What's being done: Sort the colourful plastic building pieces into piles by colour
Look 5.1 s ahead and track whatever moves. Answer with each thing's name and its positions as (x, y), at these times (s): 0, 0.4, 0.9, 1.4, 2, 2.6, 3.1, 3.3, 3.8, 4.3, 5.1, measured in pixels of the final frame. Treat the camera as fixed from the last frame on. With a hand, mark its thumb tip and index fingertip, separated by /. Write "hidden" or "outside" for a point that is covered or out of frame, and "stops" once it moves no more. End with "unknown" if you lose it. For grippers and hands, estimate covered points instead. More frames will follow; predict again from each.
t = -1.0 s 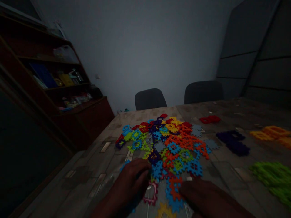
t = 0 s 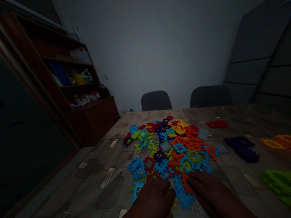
orange window piece: (186, 183) (190, 184) (191, 193) (199, 201) (199, 201) (199, 201) (193, 191) (186, 187) (190, 194) (187, 189) (189, 198)
dark purple frame piece: hidden hidden hidden hidden hidden (199, 174) (185, 163) (185, 163) (185, 163) (185, 163) (189, 178)
yellow window piece: (174, 203) (165, 191) stops
dark red frame piece: hidden hidden (156, 180) hidden hidden (149, 179) stops
left hand: (168, 209)/(169, 202) (155, 173)/(161, 169) (153, 171)/(160, 165) (160, 175)/(170, 165) (175, 160)/(176, 161) outside/(199, 201) (183, 203)/(185, 182) (177, 194)/(179, 173) (171, 189)/(178, 177) (190, 212)/(180, 177) (187, 198)/(187, 186)
right hand: (197, 188)/(184, 183) (201, 179)/(195, 183) (198, 205)/(189, 199) (198, 179)/(194, 184) (201, 172)/(196, 177) (202, 168)/(196, 171) (203, 207)/(186, 183) (193, 198)/(179, 175) (197, 207)/(190, 194) (192, 195)/(186, 187) (193, 176)/(185, 172)

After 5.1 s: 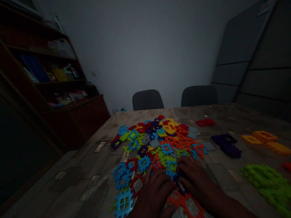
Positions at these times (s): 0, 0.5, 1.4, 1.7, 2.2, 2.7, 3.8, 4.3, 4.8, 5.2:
orange window piece: (178, 201) (177, 199) (174, 194) (174, 194) (180, 190) (177, 201) (178, 208) (181, 213) stops
dark purple frame piece: (178, 180) (182, 175) (177, 160) (177, 157) stops
left hand: (176, 202)/(176, 189) (182, 217)/(176, 183) (167, 196)/(172, 187) (162, 197)/(172, 200) (171, 205)/(174, 213) (162, 191)/(168, 195) (160, 191)/(172, 187) (163, 192)/(173, 193) (163, 192)/(174, 194) (162, 195)/(175, 194)
right hand: (182, 177)/(175, 173) (183, 172)/(183, 174) (189, 160)/(185, 157) (186, 186)/(169, 176) (184, 193)/(174, 187) (192, 204)/(180, 183) outside/(172, 196) (179, 207)/(178, 201) unknown

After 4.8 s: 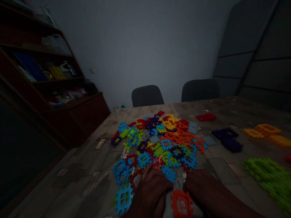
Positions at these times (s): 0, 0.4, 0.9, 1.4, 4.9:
orange window piece: (182, 206) (182, 206) (182, 205) (183, 206) (211, 176)
left hand: (163, 187)/(174, 189) (162, 189)/(175, 189) (161, 189)/(174, 189) (162, 193)/(174, 188) (178, 209)/(176, 194)

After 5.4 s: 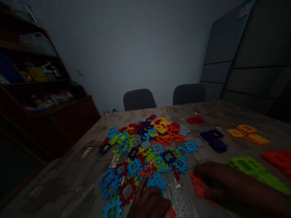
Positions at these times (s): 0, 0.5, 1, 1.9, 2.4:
orange window piece: (200, 185) (200, 188) (200, 189) (204, 191) (207, 192)
orange frame piece: (147, 171) (147, 171) (149, 170) (170, 184) (203, 179)
left hand: outside/(168, 207) (166, 215)/(166, 205) (140, 174)/(145, 166) (163, 190)/(162, 194) (161, 203)/(169, 206)
right hand: (211, 191)/(197, 179) (208, 192)/(200, 191) (208, 196)/(197, 186) (182, 187)/(172, 171) (198, 164)/(200, 175)

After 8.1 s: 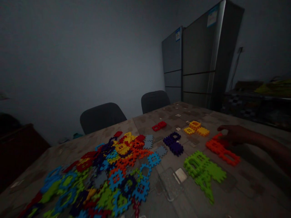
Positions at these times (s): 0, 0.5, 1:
right hand: (216, 130)/(219, 136) (217, 134)/(220, 136) (200, 138)/(200, 141)

